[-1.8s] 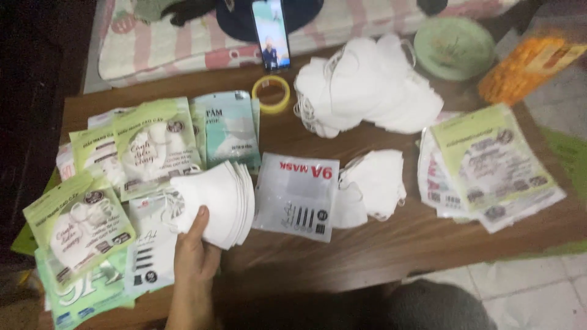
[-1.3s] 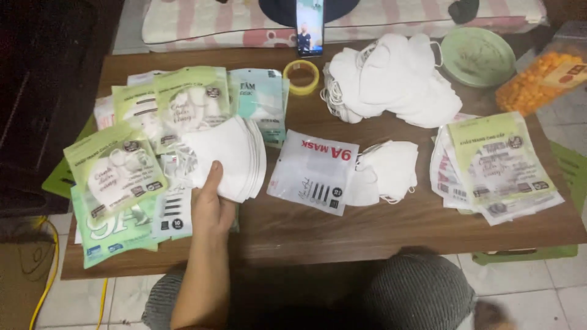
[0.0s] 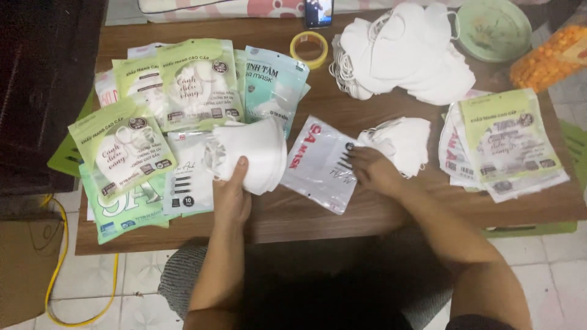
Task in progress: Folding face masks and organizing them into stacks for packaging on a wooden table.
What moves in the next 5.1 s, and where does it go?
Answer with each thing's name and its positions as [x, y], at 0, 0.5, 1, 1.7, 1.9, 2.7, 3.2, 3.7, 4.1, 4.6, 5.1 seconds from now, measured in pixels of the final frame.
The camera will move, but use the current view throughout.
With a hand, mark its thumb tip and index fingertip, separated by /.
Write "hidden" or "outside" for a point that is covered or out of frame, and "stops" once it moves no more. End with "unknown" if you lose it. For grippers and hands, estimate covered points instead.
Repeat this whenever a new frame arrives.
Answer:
stack of folded white masks: [248, 156] [337, 171] [386, 140] [393, 144] [379, 159] [353, 173] [352, 164] [354, 178] [337, 194] hidden hidden
9A MASK plastic pouch: [321, 165] [333, 145] [328, 157] [298, 154] [297, 158] [300, 161] [319, 150] [357, 172] [335, 193] [195, 165] [195, 162]
left hand: [245, 154]/[237, 143] [336, 188]/[332, 181] [326, 205]/[324, 164] [313, 184]/[311, 183] [317, 181]/[316, 177] [317, 168]/[320, 161] [355, 175]/[357, 156] [334, 173]/[322, 163] [317, 196]/[311, 191] [187, 201]/[189, 177] [294, 203]/[295, 168]
right hand: [354, 169]/[346, 160] [338, 197]/[338, 153] [384, 139]/[392, 128] [398, 143]/[407, 126] [380, 158]/[386, 134] [360, 175]/[357, 162] [349, 165]/[348, 156] [358, 169]/[354, 155] [354, 174]/[347, 155] [371, 153]/[373, 143] [377, 156]/[387, 133]

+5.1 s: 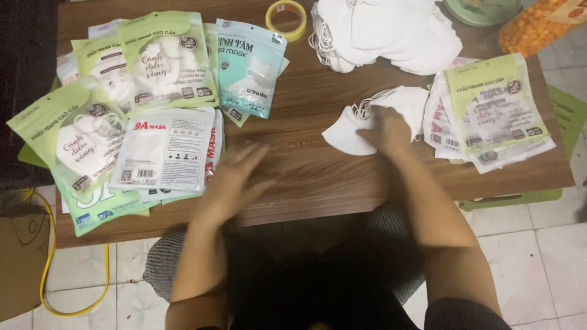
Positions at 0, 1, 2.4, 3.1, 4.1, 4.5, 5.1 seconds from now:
white face mask: [347, 134] [275, 141] [298, 149] [288, 161] [298, 157] hidden hidden
white face mask: hidden [332, 156] [326, 161] [328, 157] [306, 155] [296, 155] [295, 158]
small pile of white masks: [405, 108] [405, 108] [405, 108] [405, 108] [401, 108] [378, 116] [358, 124]
left hand: [272, 185]/[270, 149] [258, 141]/[254, 138] [306, 172]/[313, 168] [269, 149]/[273, 146] [283, 154]/[284, 147] stops
right hand: [361, 132]/[371, 107] [336, 149]/[346, 131] [323, 137]/[316, 143] [327, 144]/[323, 145] [368, 112]/[376, 100] [377, 117]/[390, 96] [359, 127]/[367, 116]

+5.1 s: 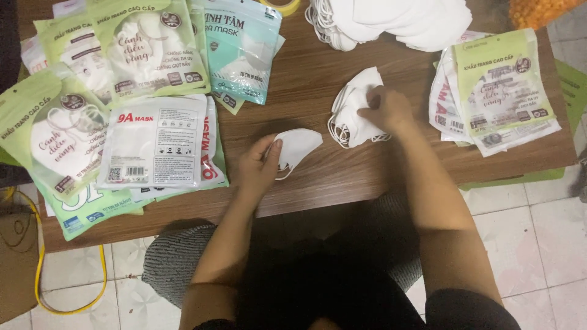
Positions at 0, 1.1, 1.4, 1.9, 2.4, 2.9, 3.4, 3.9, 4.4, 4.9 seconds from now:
white face mask: hidden [309, 158] [303, 153] [300, 151] [301, 152] [300, 151] [290, 144] hidden hidden hidden
white face mask: hidden hidden hidden hidden hidden hidden [354, 106] [311, 157] [303, 153] [298, 150]
left hand: [279, 143]/[282, 138] [286, 144]/[294, 141] [287, 147]/[289, 141] [280, 144]/[282, 137] [281, 145]/[284, 139] [281, 143]/[283, 137] [272, 139]/[274, 134] [281, 141]/[287, 137] stops
right hand: [361, 111]/[370, 98] [306, 150]/[307, 141] [320, 133]/[321, 119] [363, 110]/[369, 92] [360, 109]/[363, 99] [361, 113]/[369, 95] [363, 101]/[367, 95] [312, 143]/[314, 138] [313, 134]/[312, 127] [358, 112]/[367, 89]

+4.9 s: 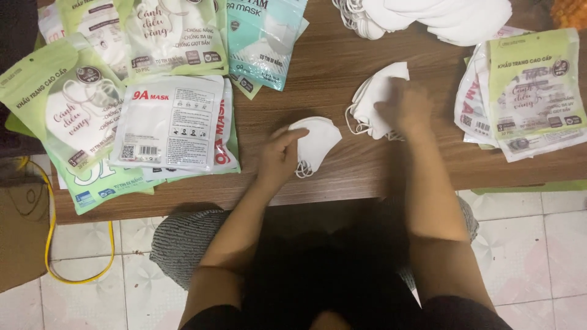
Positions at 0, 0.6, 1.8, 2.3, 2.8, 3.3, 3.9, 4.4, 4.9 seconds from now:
small pile of white masks: [382, 99] [382, 99] [382, 99] [382, 99] [382, 99] [382, 102] [366, 121] [368, 114] [368, 114]
white face mask: hidden [370, 106] [314, 142] [308, 137] hidden hidden hidden hidden hidden
white face mask: hidden hidden [378, 102] [356, 154] [334, 161] [311, 135] [308, 134] [309, 135] [312, 138]
left hand: [295, 136]/[306, 129] [296, 137]/[303, 128] [298, 133]/[303, 134] [293, 127]/[298, 127] [318, 144]/[321, 143] [291, 132]/[295, 129] [285, 128]/[291, 126] [285, 126]/[289, 124] [290, 129]/[292, 130]
right hand: [380, 105]/[392, 82] [374, 108]/[379, 94] [379, 111]/[395, 81] [356, 141]/[353, 133] [330, 145]/[330, 139] [399, 117]/[400, 115] [382, 112]/[393, 108] [374, 111]/[383, 91] [387, 110]/[392, 104]

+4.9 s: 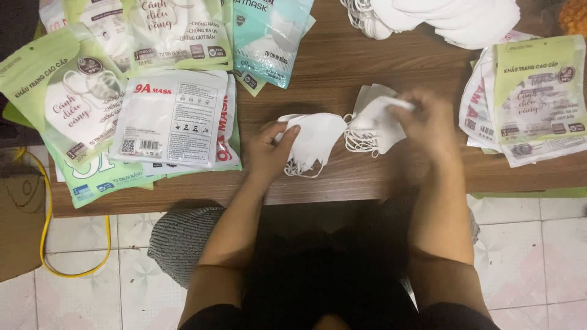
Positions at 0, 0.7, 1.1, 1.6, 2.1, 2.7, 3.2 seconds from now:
white face mask: [378, 114] [329, 156] [356, 147] [335, 155] [325, 158] [322, 149] [324, 152]
left hand: [294, 127]/[296, 128] [314, 140]/[314, 142] [304, 131]/[307, 131] [308, 134]/[316, 139] [309, 131]/[317, 137] [301, 135]/[305, 122] [305, 143]/[308, 131]
right hand: [393, 111]/[398, 105] [328, 145]/[334, 138] [353, 136]/[359, 126] [335, 141]/[337, 131] [325, 140]/[329, 133] [372, 109]/[377, 92] [388, 111]/[397, 91]

